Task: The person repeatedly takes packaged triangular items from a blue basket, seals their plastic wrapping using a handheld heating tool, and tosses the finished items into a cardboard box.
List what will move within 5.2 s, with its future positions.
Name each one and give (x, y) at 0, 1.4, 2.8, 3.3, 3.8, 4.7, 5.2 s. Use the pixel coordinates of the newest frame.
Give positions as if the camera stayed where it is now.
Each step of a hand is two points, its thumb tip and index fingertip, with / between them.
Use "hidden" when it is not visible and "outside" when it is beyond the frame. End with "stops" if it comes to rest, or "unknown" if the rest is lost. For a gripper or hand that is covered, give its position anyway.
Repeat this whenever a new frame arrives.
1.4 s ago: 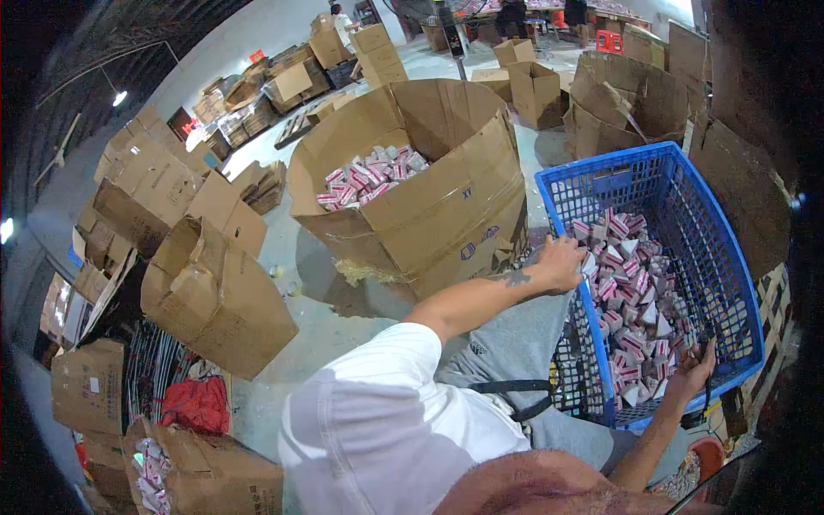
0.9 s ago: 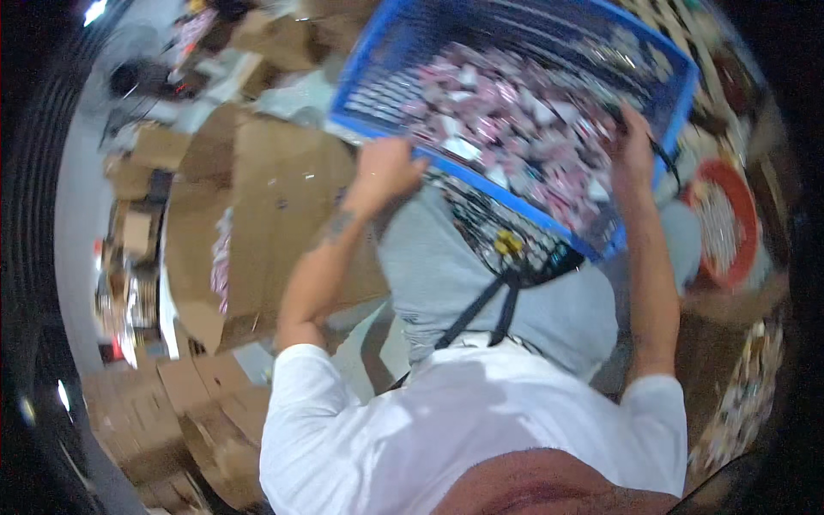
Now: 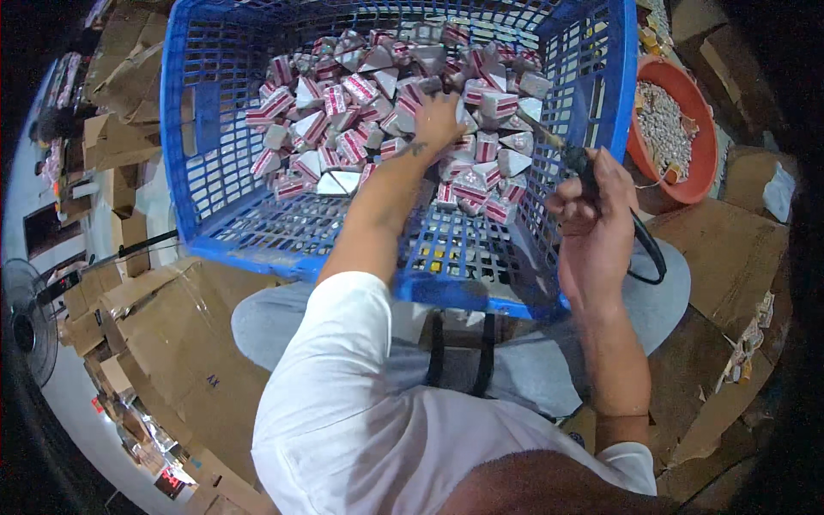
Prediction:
black handheld heating tool: (592, 183) (503, 273) (514, 277) (505, 279) (522, 282) (543, 189) (569, 192)
wrapped triangular cake-slice item: (451, 113) (354, 194) (364, 196) (364, 196) (366, 197) hidden hidden
left hand: (460, 124)/(455, 96) (294, 170)/(363, 156) (305, 175)/(371, 161) (310, 176)/(370, 156) (302, 174)/(375, 169) (149, 400)/(130, 418) (403, 193)/(395, 170)
right hand: (603, 162)/(583, 154) (467, 276)/(467, 239) (483, 278)/(480, 242) (469, 279)/(470, 244) (496, 283)/(494, 249) (542, 176)/(525, 152) (583, 176)/(559, 154)

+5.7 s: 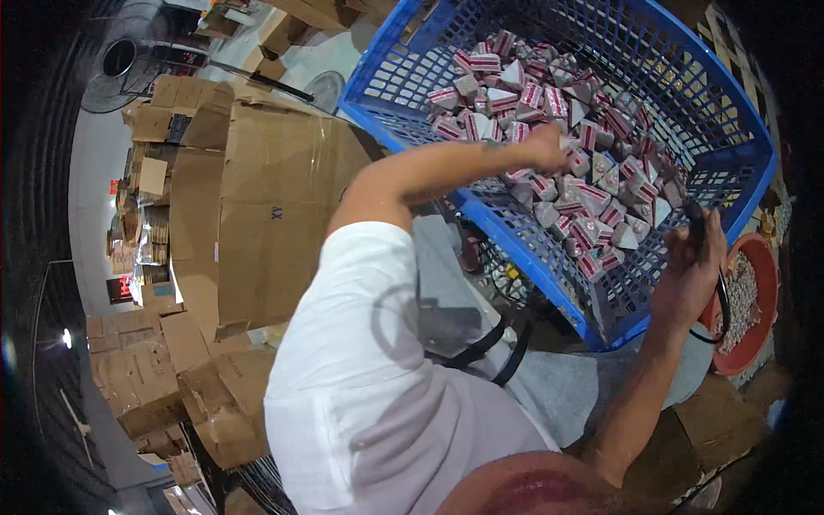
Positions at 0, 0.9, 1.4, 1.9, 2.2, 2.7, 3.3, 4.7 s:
black handheld heating tool: (700, 234) (652, 255) (642, 257) (641, 256) (640, 258) (639, 255) (640, 257) (685, 250)
wrapped triangular cake-slice item: (565, 145) (562, 134) (569, 143) (568, 147) (566, 148) (565, 151) (566, 150) (160, 231)
left hand: (569, 167)/(558, 135) (552, 121)/(577, 110) (563, 132)/(583, 126) (563, 130)/(582, 125) (565, 131)/(580, 123) (565, 135)/(581, 124) (566, 133)/(582, 123) (171, 222)/(150, 223)
right hand: (715, 224)/(701, 209) (638, 249)/(649, 226) (625, 245)/(635, 224) (623, 245)/(632, 225) (622, 245)/(630, 225) (618, 239)/(625, 222) (621, 240)/(630, 223) (687, 242)/(683, 218)

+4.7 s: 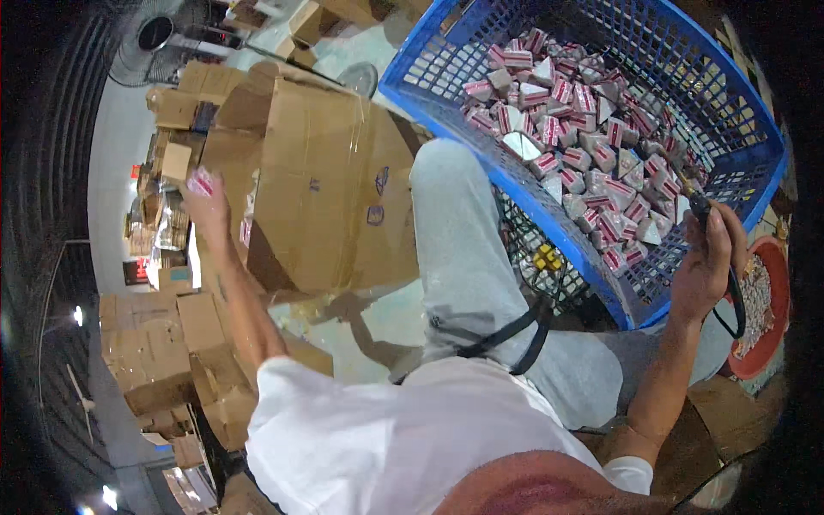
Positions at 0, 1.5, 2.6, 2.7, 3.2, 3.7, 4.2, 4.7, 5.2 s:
black handheld heating tool: (712, 229) (722, 225) (694, 193) (696, 194) (672, 239) (671, 238) (673, 236) (675, 236) (682, 241)
wrapped triangular cake-slice item: hidden (609, 155) (630, 181) (623, 171) (614, 154) (612, 157) (612, 159) (613, 162) (615, 166)
left hand: (214, 176)/(191, 176) (614, 148)/(615, 147) (630, 168)/(642, 160) (621, 155)/(631, 148) (614, 131)/(613, 128) (616, 135)/(610, 129) (619, 141)/(612, 130) (623, 149)/(614, 133) (621, 147)/(618, 139)
right hand: (714, 221)/(710, 202) (731, 207)/(726, 190) (686, 168)/(692, 161) (686, 172)/(692, 163) (654, 222)/(663, 207) (653, 221)/(661, 206) (655, 220)/(664, 204) (656, 219)/(663, 206) (669, 221)/(672, 211)

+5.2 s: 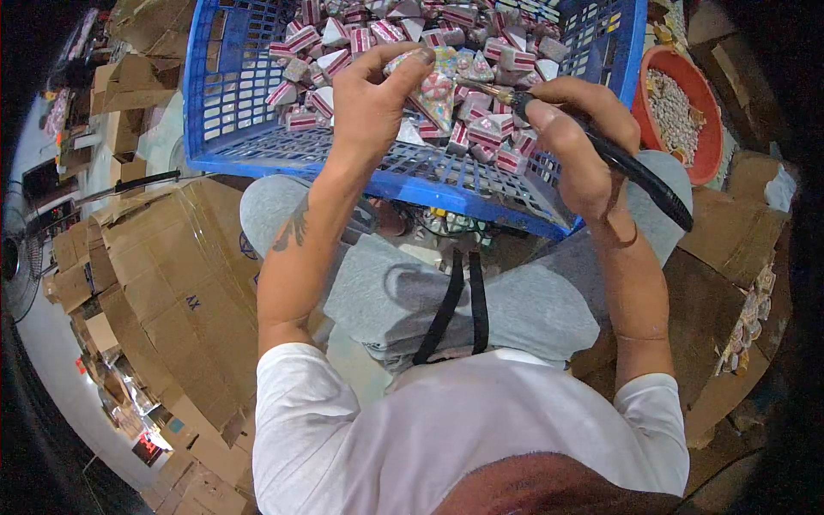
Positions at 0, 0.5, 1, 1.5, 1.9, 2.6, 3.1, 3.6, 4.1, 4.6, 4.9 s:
black handheld heating tool: (569, 126) (575, 123) (613, 87) (596, 85) (604, 93) (554, 104) (565, 118) (555, 119) stops
wrapped triangular cake-slice item: (434, 85) (435, 87) (106, 327) hidden hidden hidden hidden hidden hidden hidden hidden
wrapped triangular cake-slice item: hidden hidden hidden hidden hidden (364, 68) (402, 62) (410, 63) stops
left hand: (426, 61)/(421, 53) (427, 60)/(422, 51) (103, 322)/(97, 314) (396, 125)/(403, 108) (425, 144)/(416, 128) (340, 62)/(364, 40) (386, 44)/(410, 29) (399, 44)/(412, 25) (400, 48)/(410, 26) (407, 50)/(410, 29) (410, 53)/(410, 29)
right hand: (536, 114)/(533, 96) (544, 105)/(540, 89) (621, 74)/(596, 55) (587, 67)/(572, 57) (614, 81)/(595, 76) (535, 83)/(520, 71) (535, 105)/(527, 85) (521, 108)/(515, 89) stops

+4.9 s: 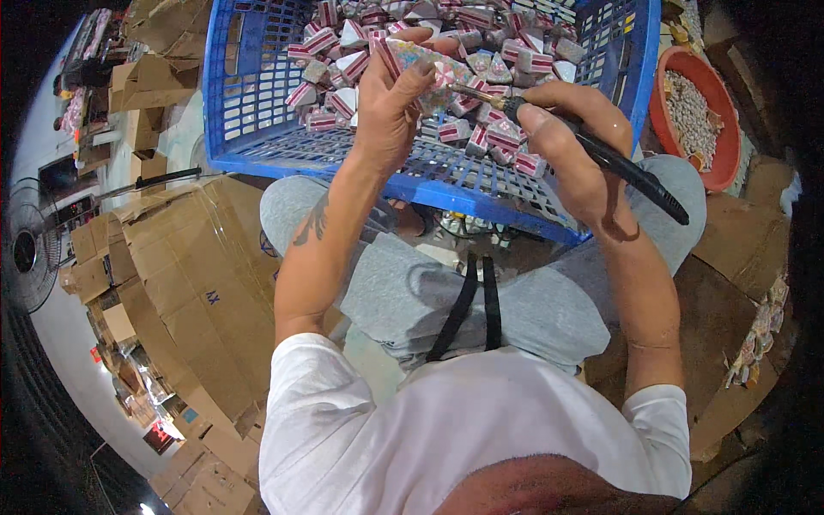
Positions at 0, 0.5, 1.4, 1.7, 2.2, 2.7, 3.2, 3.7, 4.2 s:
black handheld heating tool: (564, 133) (569, 132) (636, 98) (645, 79) (642, 102) (594, 73) (560, 71) (551, 134) (557, 126)
wrapped triangular cake-slice item: (424, 72) (428, 74) (136, 232) hidden hidden hidden hidden hidden hidden
wrapped triangular cake-slice item: hidden hidden hidden hidden hidden (460, 90) (469, 86) (421, 66) (429, 62)
left hand: (424, 61)/(424, 36) (417, 58)/(429, 36) (135, 232)/(141, 202) (209, 193)/(173, 169) (477, 105)/(485, 101) (451, 66)/(449, 82) (456, 84)/(456, 66) (407, 70)/(405, 51) (417, 67)/(415, 47)
right hand: (526, 119)/(525, 103) (538, 120)/(536, 103) (630, 82)/(611, 61) (628, 43)/(604, 41) (644, 83)/(626, 70) (568, 46)/(556, 37) (516, 34)/(519, 23) (517, 126)/(519, 99) (518, 118)/(525, 95)

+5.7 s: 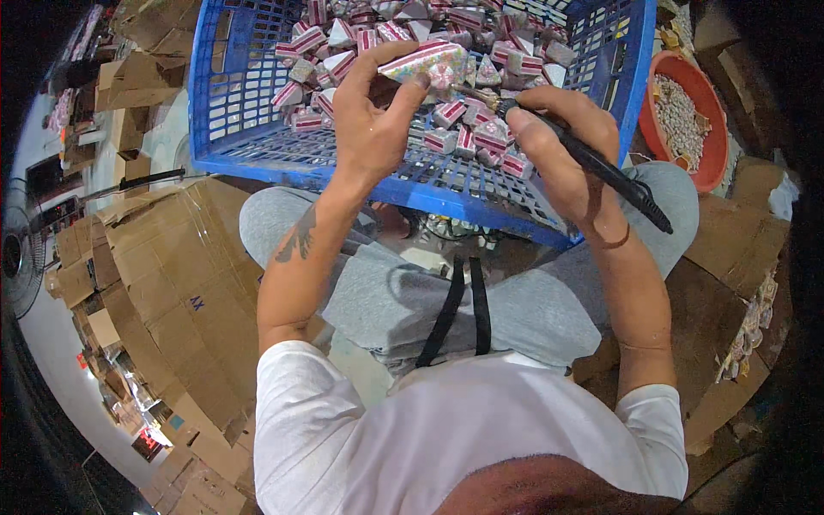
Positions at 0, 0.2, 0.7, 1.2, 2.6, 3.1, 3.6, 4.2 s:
black handheld heating tool: (560, 136) (558, 141) (562, 144) (559, 144) (630, 81) (628, 84) (545, 92) (563, 121)
wrapped triangular cake-slice item: hidden hidden hidden hidden hidden (496, 133) (472, 131) (442, 86)
left hand: (423, 79)/(416, 51) (419, 81)/(414, 57) (416, 77)/(411, 55) (421, 81)/(416, 55) (481, 142)/(493, 124) (484, 134)/(488, 117) (482, 122)/(467, 86) (431, 83)/(441, 67)
right hand: (515, 123)/(518, 103) (516, 129)/(520, 107) (521, 129)/(524, 110) (516, 130)/(516, 106) (636, 65)/(617, 64) (612, 63)/(596, 51) (517, 46)/(515, 41) (536, 105)/(538, 82)

